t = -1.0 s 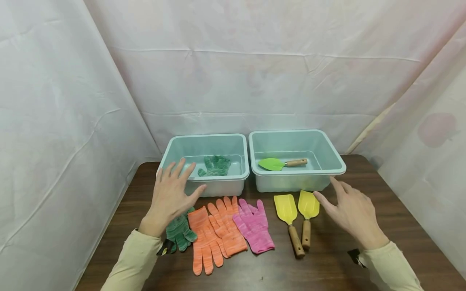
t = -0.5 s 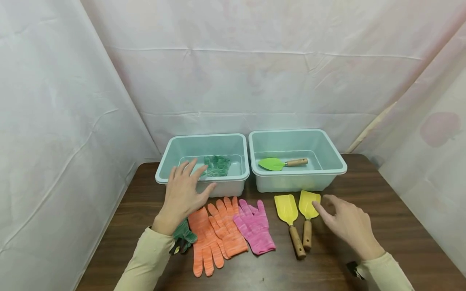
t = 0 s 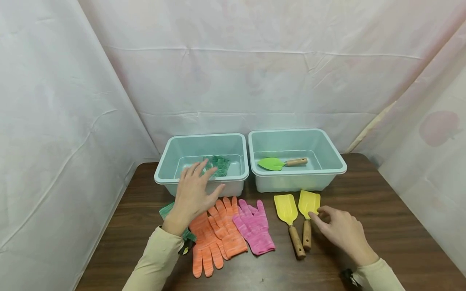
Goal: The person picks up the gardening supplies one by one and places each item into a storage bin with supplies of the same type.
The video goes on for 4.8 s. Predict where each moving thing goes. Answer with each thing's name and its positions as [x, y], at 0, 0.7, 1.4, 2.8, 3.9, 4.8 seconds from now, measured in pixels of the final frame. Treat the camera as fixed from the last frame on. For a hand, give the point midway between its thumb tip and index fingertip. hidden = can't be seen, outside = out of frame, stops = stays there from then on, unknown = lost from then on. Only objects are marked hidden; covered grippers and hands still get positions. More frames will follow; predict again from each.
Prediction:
yellow shovel with wooden handle: [308, 217] [308, 217] [308, 217] [311, 218] [316, 216] [323, 217]
left hand: [219, 178] [246, 178] [265, 178] [267, 175] stops
right hand: [313, 214] [311, 219] [309, 224] [317, 231] [323, 229] [328, 229]

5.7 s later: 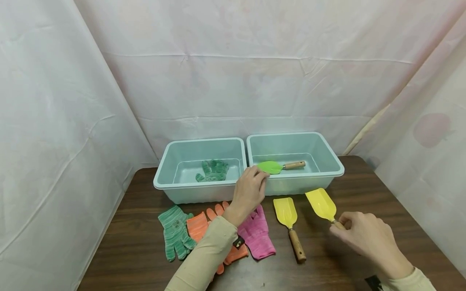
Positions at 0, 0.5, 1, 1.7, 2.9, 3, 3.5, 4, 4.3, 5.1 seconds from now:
yellow shovel with wooden handle: [331, 218] [331, 211] [328, 206] [331, 199] [328, 176] [327, 175] [322, 168] [317, 164] [315, 160] [308, 156]
right hand: [335, 231] [337, 224] [335, 218] [340, 212] [339, 189] [337, 187] [333, 179] [327, 172] [325, 166] [318, 160]

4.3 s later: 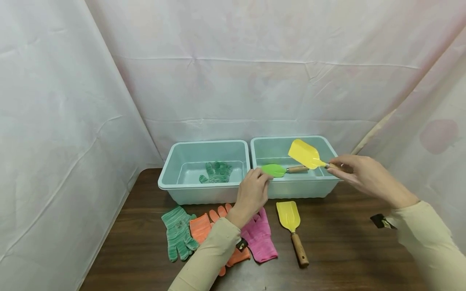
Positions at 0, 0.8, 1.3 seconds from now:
yellow shovel with wooden handle: [319, 163] [312, 160] [307, 159]
right hand: [329, 169] [322, 163] [316, 161]

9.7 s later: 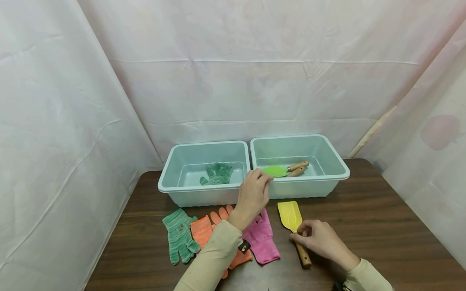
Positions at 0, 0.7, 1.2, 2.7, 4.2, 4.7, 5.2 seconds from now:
yellow shovel with wooden handle: [295, 231] [295, 231] [296, 228] [304, 220] [313, 208] [317, 204] [320, 197]
right hand: [294, 238] [299, 238] [300, 233] [308, 223] [318, 212] [321, 206] [324, 200]

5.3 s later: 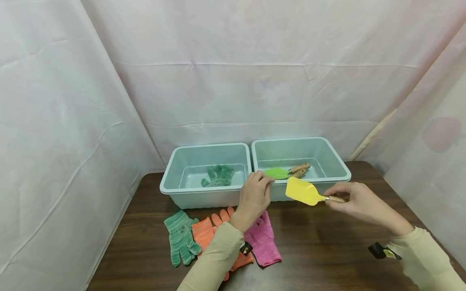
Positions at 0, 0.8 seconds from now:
yellow shovel with wooden handle: [321, 198] [322, 181]
right hand: [325, 201] [326, 185]

